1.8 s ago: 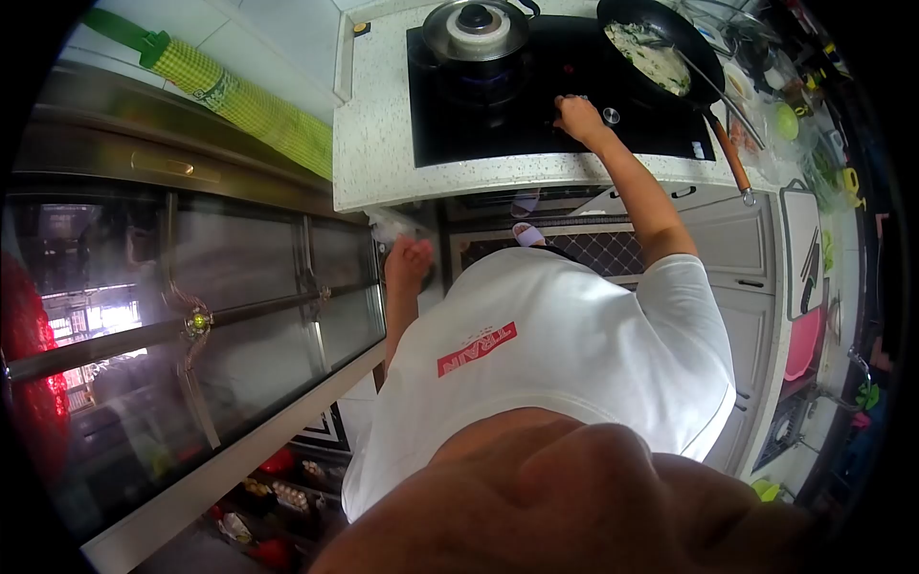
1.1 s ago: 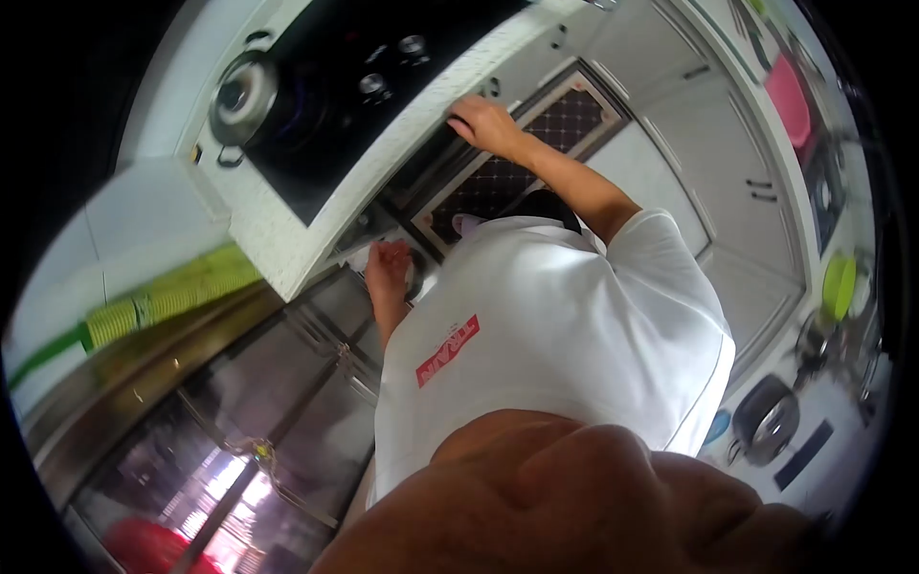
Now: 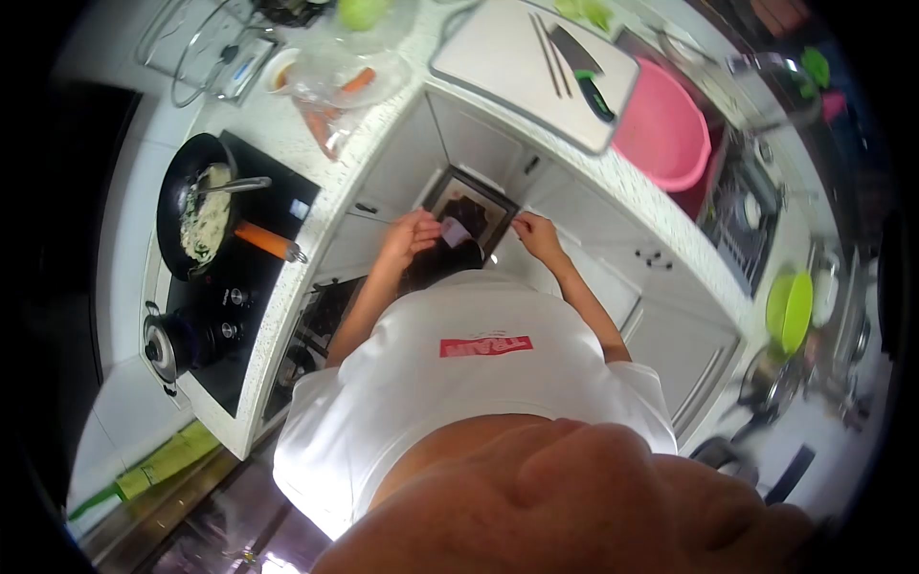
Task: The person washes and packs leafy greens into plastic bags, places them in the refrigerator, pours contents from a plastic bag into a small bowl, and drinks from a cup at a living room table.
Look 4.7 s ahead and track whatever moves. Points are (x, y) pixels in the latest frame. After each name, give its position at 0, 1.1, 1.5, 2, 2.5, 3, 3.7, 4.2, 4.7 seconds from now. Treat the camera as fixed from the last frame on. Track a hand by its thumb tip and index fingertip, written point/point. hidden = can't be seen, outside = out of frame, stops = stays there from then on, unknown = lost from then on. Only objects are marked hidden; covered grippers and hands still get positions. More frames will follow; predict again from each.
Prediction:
loose pale green cabbage leaves: (586, 11) (571, 4) (594, 29) (670, 115) (750, 164) (760, 172) (737, 153) (734, 152) (732, 129)
left hand: (420, 209)/(431, 218) (401, 93)/(411, 100) (489, 57)/(500, 70) (648, 78)/(649, 92) (727, 121)/(732, 136) (733, 142)/(735, 154) (726, 161)/(719, 151) (722, 147)/(711, 138) (702, 103)/(702, 119)
right hand: (515, 224)/(516, 223) (575, 8)/(589, 6) (595, 34)/(588, 32) (662, 99)/(667, 100) (745, 138)/(749, 144) (761, 146)/(761, 149) (723, 125)/(717, 129) (721, 126)/(714, 130) (721, 119)/(725, 114)

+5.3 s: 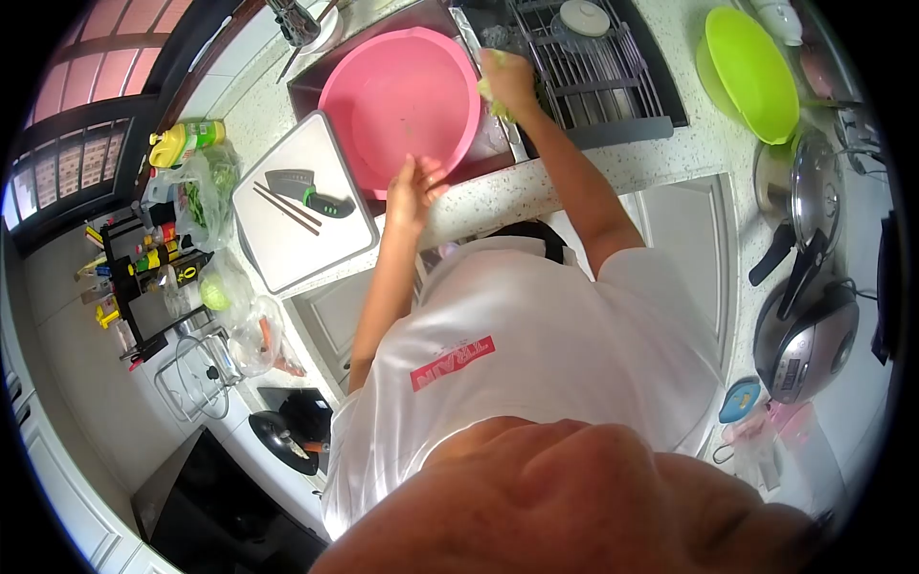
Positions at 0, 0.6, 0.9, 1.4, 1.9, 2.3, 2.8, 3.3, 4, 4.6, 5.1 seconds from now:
clear plastic bag with carrot: (261, 334) (261, 334) (261, 334) (261, 334) (261, 334) (263, 343) (225, 395) (234, 392) (233, 350) (238, 383) (221, 384)
left hand: (405, 155)/(430, 161) (392, 206)/(408, 209) (383, 213)/(398, 214) (366, 249)/(379, 246) (283, 365)/(287, 362) (250, 373)/(254, 372) (206, 401)/(207, 397) (233, 378)/(236, 386) (252, 373)/(246, 372) (258, 350)/(259, 352) (204, 390)/(209, 390)
right hand: (482, 54)/(483, 68) (518, 102)/(530, 105) (527, 100)/(536, 100) (497, 89)/(495, 68) (292, 260)/(291, 251) (264, 318)/(262, 308) (217, 394)/(204, 393) (254, 424)/(253, 426) (230, 328)/(227, 324) (206, 380)/(194, 380) (254, 386)/(256, 391)

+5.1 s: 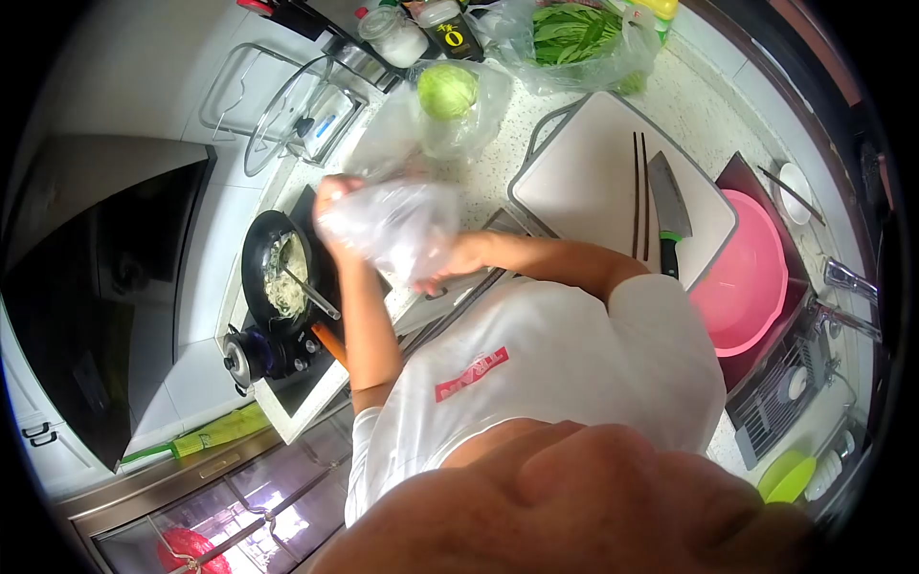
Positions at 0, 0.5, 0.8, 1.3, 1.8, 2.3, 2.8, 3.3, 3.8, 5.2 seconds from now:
clear plastic bag with carrot: (395, 222) (396, 224) (413, 238) (394, 221) (376, 209) (386, 221) (357, 215) (387, 255) stops
clear plastic bag with cabbage head: (448, 92) (448, 92) (448, 92) (448, 92) (448, 92) (448, 92) (440, 96) (446, 98) (465, 140) (491, 123)
left hand: (342, 183)/(351, 192) (357, 223)/(358, 227) (390, 211)/(383, 199) (381, 209)/(384, 201) (378, 203)/(385, 199) (382, 213)/(387, 208) (376, 215)/(369, 208) (343, 202)/(315, 193) (422, 110)/(425, 131) (454, 105)/(408, 72)
right hand: (415, 269)/(398, 268) (405, 163)/(389, 164) (407, 193)/(403, 191) (387, 189)/(369, 174) (389, 206)/(390, 182) (398, 197)/(399, 181) (459, 89)/(460, 80) (451, 62)/(452, 56) (510, 150)/(514, 138) (462, 51)/(467, 59)

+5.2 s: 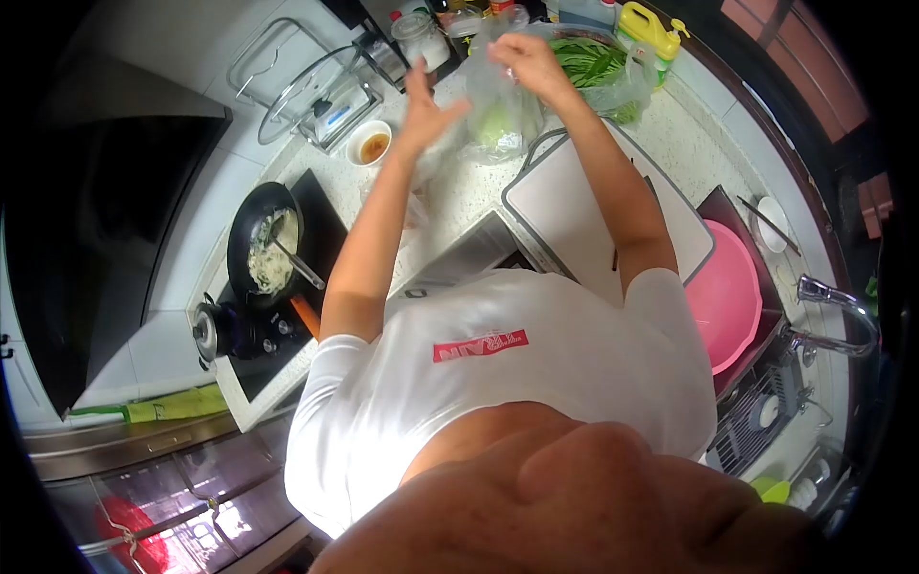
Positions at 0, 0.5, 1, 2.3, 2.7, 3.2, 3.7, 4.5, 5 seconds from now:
clear plastic bag with cabbage head: (498, 126) (505, 144) (515, 151) (498, 138) (505, 143) (501, 141) (460, 105) (431, 101) (431, 101)
plastic bag of long leafy greens: (592, 66) (592, 66) (592, 66) (592, 66) (592, 66) (592, 66) (582, 66) (566, 86) (551, 102)
left hand: (471, 100)/(437, 65) (492, 110)/(491, 105) (507, 124)/(510, 114) (488, 114)/(493, 105) (499, 114)/(501, 117) (481, 95)/(494, 108) (435, 74)/(443, 84) (427, 114)/(425, 117) unknown
right hand: (489, 52)/(491, 60) (566, 69)/(567, 70) (456, 148)/(446, 160) (497, 118)/(507, 78) (514, 109)/(519, 78) (497, 106)/(496, 103) (647, 49)/(651, 31) (521, 27)/(520, 19) unknown

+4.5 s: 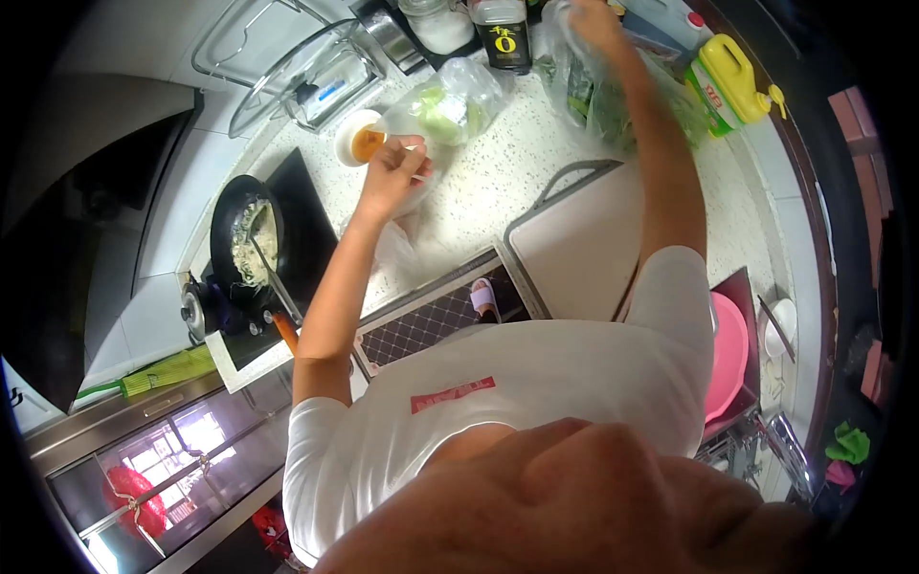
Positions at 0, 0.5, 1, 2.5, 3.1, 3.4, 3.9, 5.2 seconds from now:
plastic bag of long leafy greens: (610, 93) (587, 142) (512, 281) (523, 269) (668, 165) (462, 156) (529, 220) (490, 244)

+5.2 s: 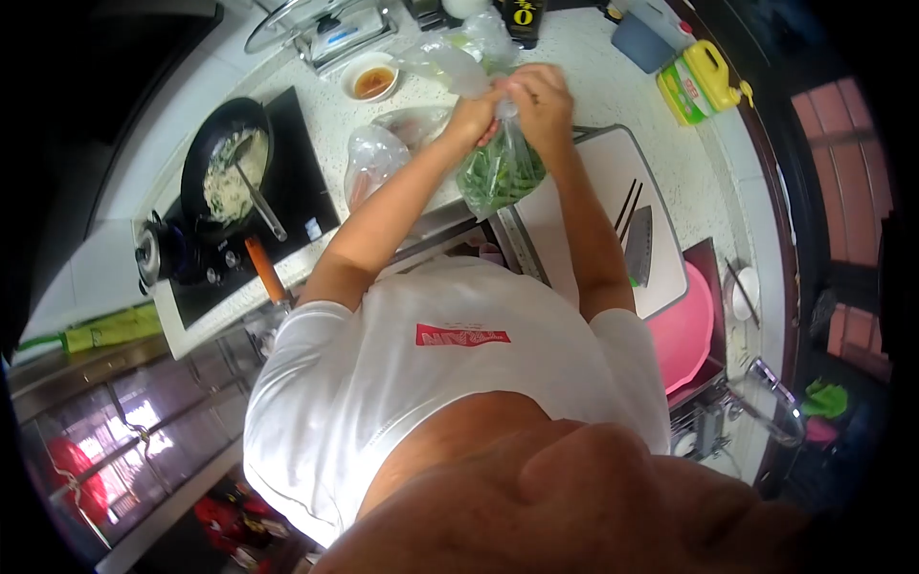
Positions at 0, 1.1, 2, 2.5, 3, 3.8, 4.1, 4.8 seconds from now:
clear plastic bag with carrot: (392, 143) (389, 135) (372, 146) (354, 220) (374, 254) (330, 443) hidden hidden
clear plastic bag with cabbage head: (467, 50) (467, 50) (467, 50) (421, 125) (394, 222) (318, 416) hidden hidden
plastic bag of long leafy greens: (501, 168) (474, 136) (470, 133) (444, 201) (394, 356) (315, 430) (297, 418) hidden
left hand: (503, 85)/(503, 110) (375, 158)/(352, 140) (333, 135)/(338, 137) (325, 161)/(329, 165) (397, 250)/(368, 222) (300, 441)/(305, 434) (305, 477)/(312, 472) (285, 514)/(286, 518)
right hand: (515, 86)/(514, 83) (464, 55)/(495, 39) (484, 31)/(488, 31) (451, 35)/(455, 36) (346, 258)/(342, 242) (256, 410)/(257, 404) (248, 414)/(250, 408) (286, 533)/(286, 529)

